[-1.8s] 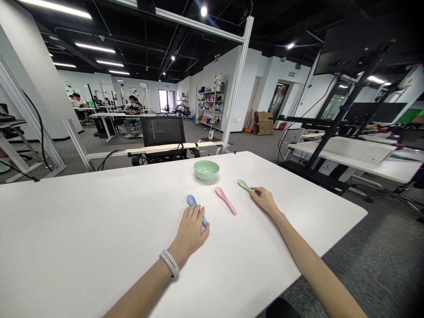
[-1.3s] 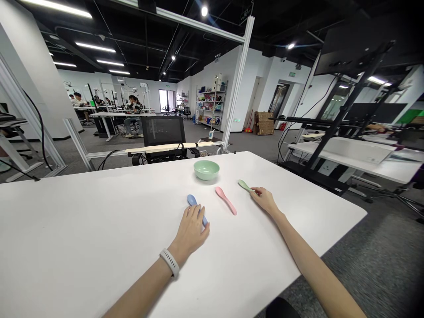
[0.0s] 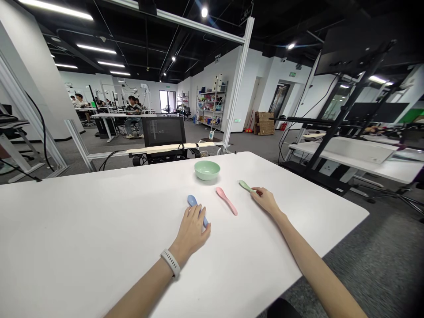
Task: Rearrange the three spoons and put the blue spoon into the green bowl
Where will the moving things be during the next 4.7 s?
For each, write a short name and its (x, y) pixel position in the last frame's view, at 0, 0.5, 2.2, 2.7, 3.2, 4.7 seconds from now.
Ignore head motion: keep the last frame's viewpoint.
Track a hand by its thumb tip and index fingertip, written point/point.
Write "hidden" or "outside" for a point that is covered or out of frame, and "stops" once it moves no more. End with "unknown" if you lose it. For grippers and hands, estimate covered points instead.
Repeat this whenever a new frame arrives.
blue spoon: (198, 210) (198, 210) (198, 210) (208, 178) (208, 172) (213, 173)
left hand: (208, 223)/(208, 209) (146, 204)/(143, 191) (75, 239)/(72, 228) unknown
right hand: (252, 192)/(250, 190) (245, 185)/(243, 180) (201, 204)/(200, 198) (210, 182)/(206, 177) (211, 170)/(209, 167) (217, 174)/(217, 170)

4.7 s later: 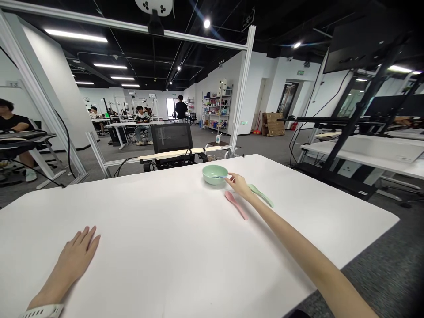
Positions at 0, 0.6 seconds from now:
right hand: (226, 178)/(226, 174) (219, 180)/(217, 179)

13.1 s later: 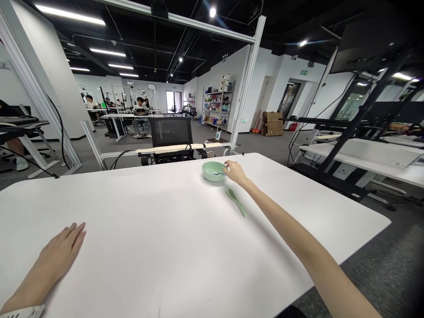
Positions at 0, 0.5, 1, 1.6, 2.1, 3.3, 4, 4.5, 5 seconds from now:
blue spoon: (219, 174) (220, 174) (218, 173) (235, 171) (245, 194) (235, 201) stops
green spoon: (235, 201) (235, 201) (235, 201) (235, 201) (236, 201) (204, 212) stops
right hand: (224, 168)/(225, 165) (239, 193)/(233, 192) (217, 170)/(218, 172) (237, 174)/(235, 168) (247, 194)/(246, 191) (234, 202)/(232, 200) stops

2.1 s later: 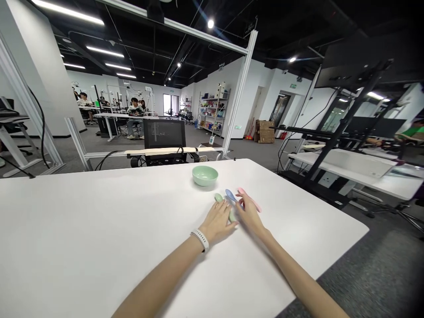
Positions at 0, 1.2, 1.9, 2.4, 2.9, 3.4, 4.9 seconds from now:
blue spoon: (233, 200) (223, 207) stops
green spoon: (225, 207) (191, 218) stops
left hand: (238, 224)/(234, 207) (203, 238)/(203, 217) (201, 236)/(201, 217) (202, 236)/(202, 217) (202, 236)/(203, 217) (202, 236)/(203, 217) (62, 241)/(64, 232)
right hand: (236, 200)/(235, 196) (223, 207)/(221, 206) (225, 209)/(222, 205) (223, 208)/(222, 205) (223, 207)/(222, 205) (224, 208)/(222, 206) (226, 199)/(221, 195)

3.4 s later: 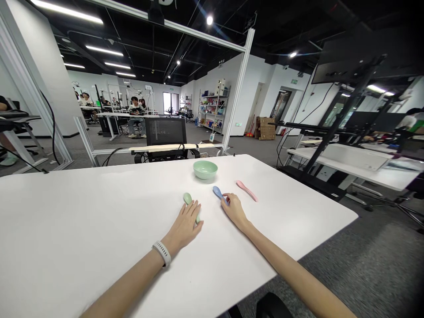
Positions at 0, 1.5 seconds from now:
left hand: (202, 222)/(203, 206) (79, 226)/(79, 219)
right hand: (223, 198)/(221, 197) (224, 191)/(220, 188)

